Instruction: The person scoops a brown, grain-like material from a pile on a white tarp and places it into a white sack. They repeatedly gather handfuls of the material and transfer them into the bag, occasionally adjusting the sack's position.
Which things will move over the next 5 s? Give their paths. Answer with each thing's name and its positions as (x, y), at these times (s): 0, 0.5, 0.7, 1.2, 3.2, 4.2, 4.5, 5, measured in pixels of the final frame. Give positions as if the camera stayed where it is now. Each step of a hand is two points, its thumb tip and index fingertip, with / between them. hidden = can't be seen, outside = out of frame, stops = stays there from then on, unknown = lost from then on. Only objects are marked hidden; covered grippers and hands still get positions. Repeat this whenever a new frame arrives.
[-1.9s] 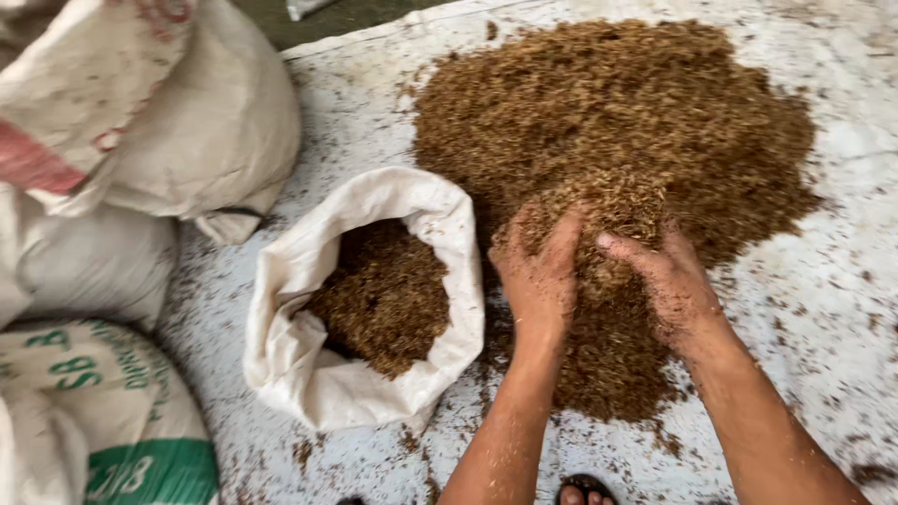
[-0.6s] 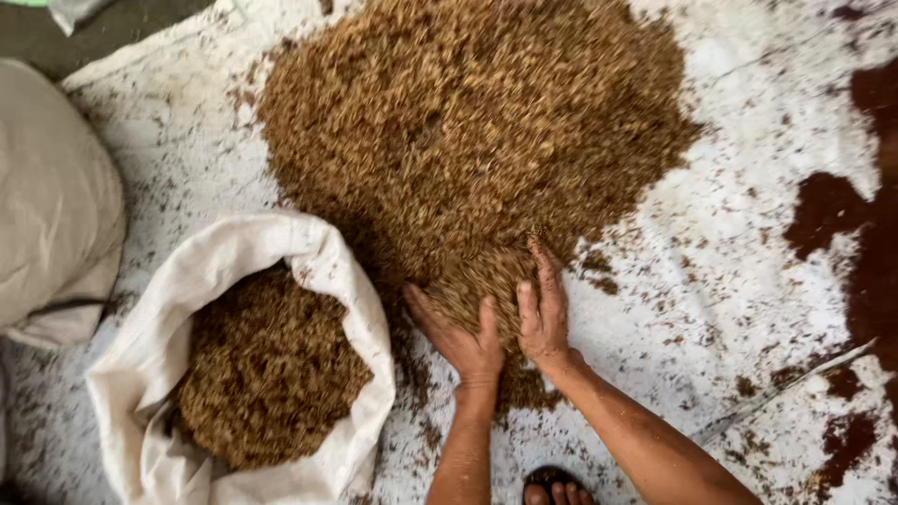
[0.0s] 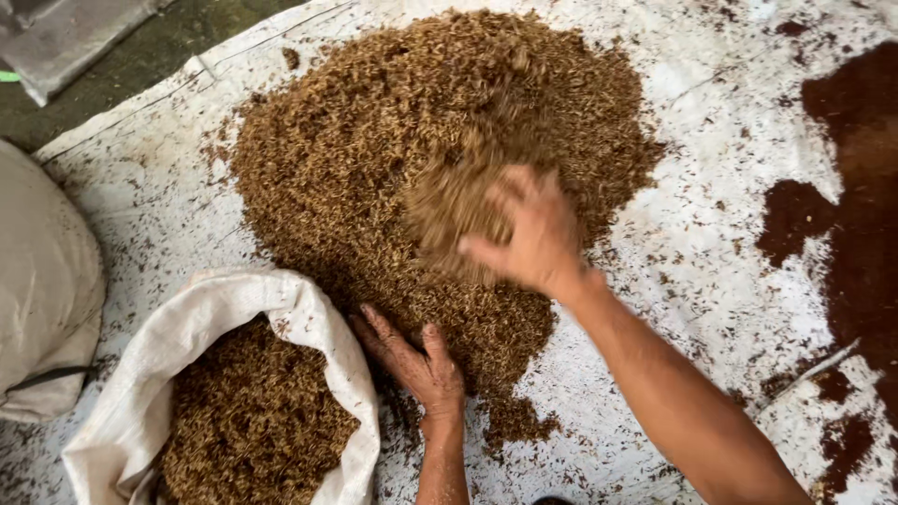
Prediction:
pile of brown grain-like husks: (442, 189) (444, 182) (455, 192) (433, 182) (403, 232) (426, 229) (426, 229) (420, 217)
left hand: (429, 337)/(367, 318) (451, 333)/(395, 318) (452, 334)/(403, 320) (429, 356)/(389, 332) (350, 361)/(311, 345) (344, 426)/(294, 400) (470, 403)/(415, 361) (496, 376)/(444, 327)
right hand: (465, 246)/(489, 203) (684, 74)/(661, 72) (639, 56)/(653, 48) (571, 245)/(544, 218) (401, 404)/(409, 312) (535, 288)/(526, 269) (615, 335)/(592, 306) (525, 372)/(548, 308)

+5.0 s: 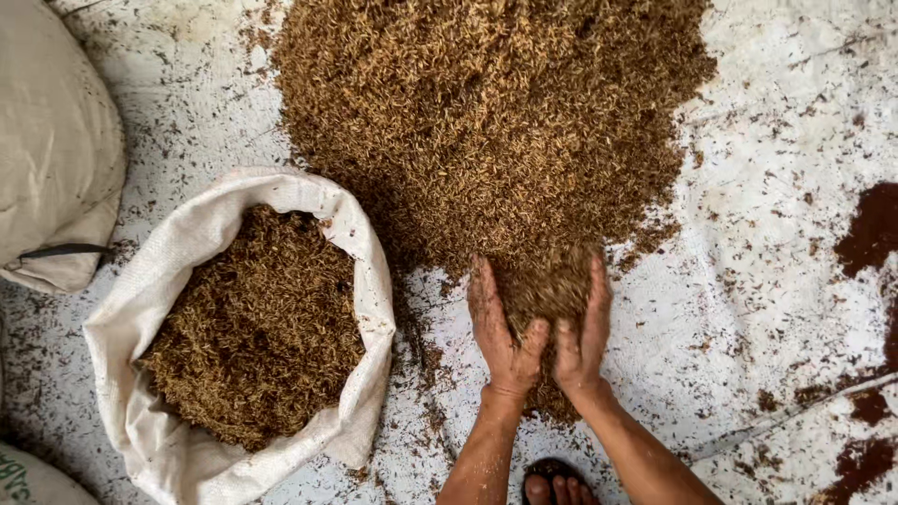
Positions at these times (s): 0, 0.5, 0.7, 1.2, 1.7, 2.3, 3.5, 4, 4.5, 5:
pile of brown grain-like husks: (491, 140) (499, 135) (487, 140) (493, 121) (493, 121) (491, 113) (498, 100) (494, 101) (460, 108) (460, 108)
left hand: (540, 326)/(487, 268) (548, 308)/(523, 284) (497, 334)/(454, 307) (181, 392)/(129, 373) (487, 388)/(450, 356) (480, 259)/(440, 227) (521, 249)/(474, 217) (561, 267)/(498, 224) (208, 351)/(180, 338) (127, 388)/(106, 373)
right hand: (568, 328)/(600, 268) (559, 308)/(549, 277) (495, 332)/(488, 284) (447, 331)/(449, 279) (477, 323)/(472, 292) (508, 295)/(512, 252) (551, 238)/(556, 174) (586, 240)/(587, 212) (179, 355)/(169, 288) (244, 357)/(227, 306)

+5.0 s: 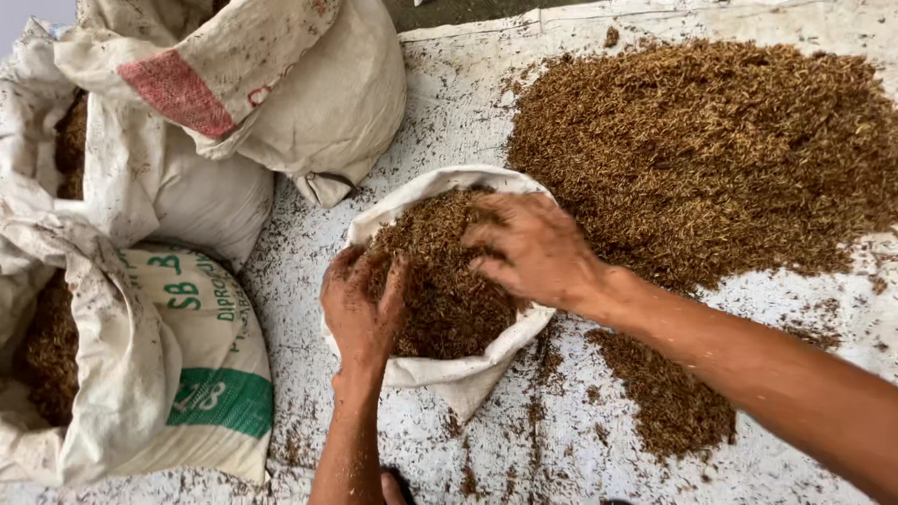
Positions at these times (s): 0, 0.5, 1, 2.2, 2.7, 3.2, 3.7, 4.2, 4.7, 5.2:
open white woven sack: (442, 285) (431, 276) (374, 294) (392, 287) stops
pile of brown grain-like husks: (697, 166) (697, 166) (697, 166) (697, 166) (697, 166) (697, 166) (697, 166) (701, 185) (738, 178) (739, 164)
left hand: (401, 269)/(380, 259) (332, 284)/(336, 301) (268, 303)/(271, 320) (541, 362)/(514, 334) (520, 375)/(505, 350) (531, 401)/(519, 373) (521, 410)/(516, 383) (520, 401)/(519, 375) (620, 316)/(592, 276) (650, 338)/(604, 295)
right hand: (471, 282)/(471, 246) (514, 228)/(516, 232) (436, 251)/(431, 240) (587, 325)/(567, 312) (508, 347)/(509, 312) (544, 330)/(532, 309) (608, 367)/(575, 348) (579, 406)/(560, 391) (649, 452)/(741, 413) (753, 373)/(820, 334)

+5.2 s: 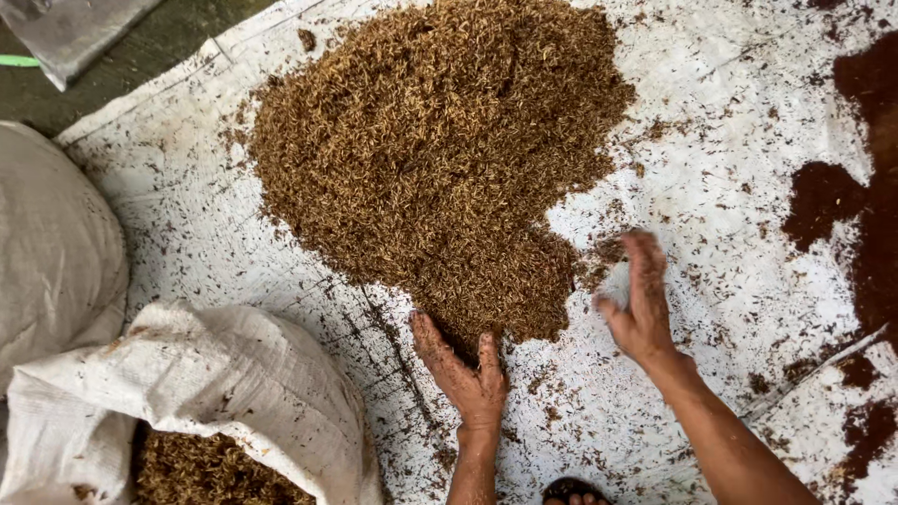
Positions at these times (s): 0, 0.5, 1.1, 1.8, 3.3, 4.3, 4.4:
pile of brown grain-like husks: (442, 154) (434, 155) (447, 157) (442, 152) (424, 161) stops
left hand: (485, 341)/(426, 320) (474, 312)/(423, 299) (439, 310)/(387, 302) (447, 229)/(423, 255) (204, 434)/(128, 452) (495, 312)/(476, 286) (485, 308)/(473, 292)
right hand: (585, 309)/(612, 247) (501, 72)/(526, 2) (514, 262)/(515, 209) (469, 235)/(493, 208) (375, 358)/(344, 336) (512, 317)/(507, 271) (501, 312)/(497, 273)

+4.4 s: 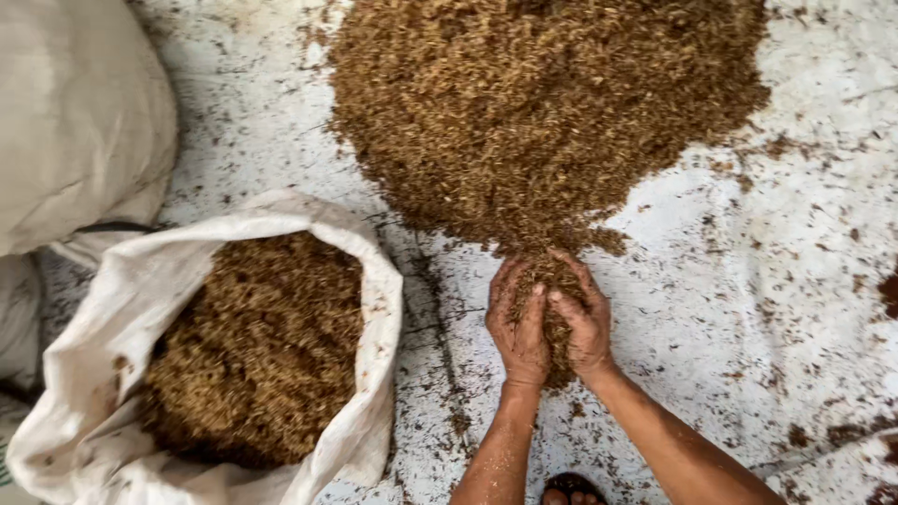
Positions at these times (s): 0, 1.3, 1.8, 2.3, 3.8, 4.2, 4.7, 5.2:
open white woven sack: (222, 353) (222, 353) (222, 353) (222, 353) (222, 353) (222, 353) (222, 353) (235, 387)
pile of brown grain-like husks: (544, 119) (557, 78) (546, 81) (525, 110) (550, 109) (500, 145) (438, 156) (438, 156)
left hand: (542, 295)/(531, 274) (416, 163)/(383, 145) (495, 228)/(438, 210) (504, 206)/(458, 179) (600, 252)/(555, 215) (403, 344)/(308, 291) (197, 434)/(150, 408) (103, 432)/(51, 415)
right hand: (555, 302)/(558, 260) (444, 182)/(449, 117) (534, 264)/(539, 198) (672, 97)/(678, 110) (618, 256)/(620, 232) (476, 299)/(481, 251) (251, 414)/(207, 363) (129, 399)/(181, 311)

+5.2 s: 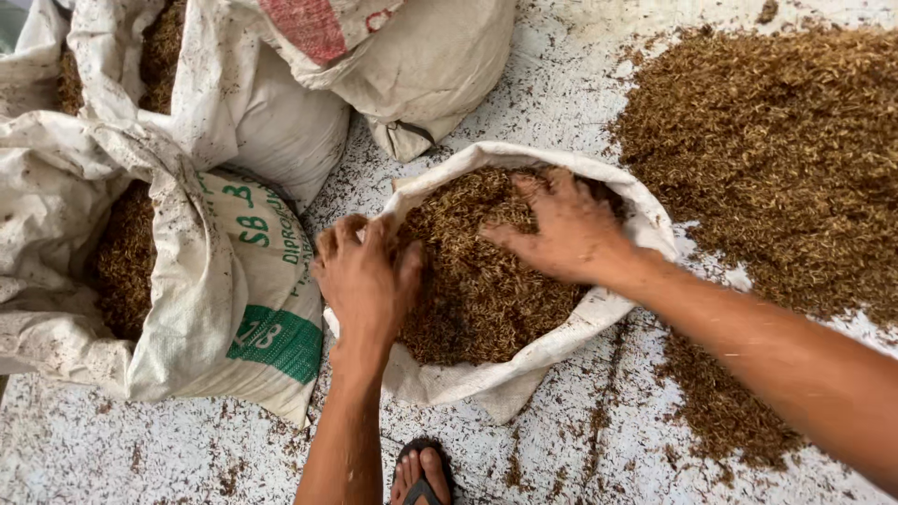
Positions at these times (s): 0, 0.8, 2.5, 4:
pile of brown grain-like husks: (769, 175) (769, 175) (769, 175) (871, 189)
left hand: (417, 256)/(391, 229) (394, 320)/(320, 325) (532, 435)/(511, 408) (694, 385)/(685, 345)
right hand: (481, 237)/(513, 202) (533, 270)/(537, 235) (697, 356)/(658, 323) (691, 403)/(677, 386)

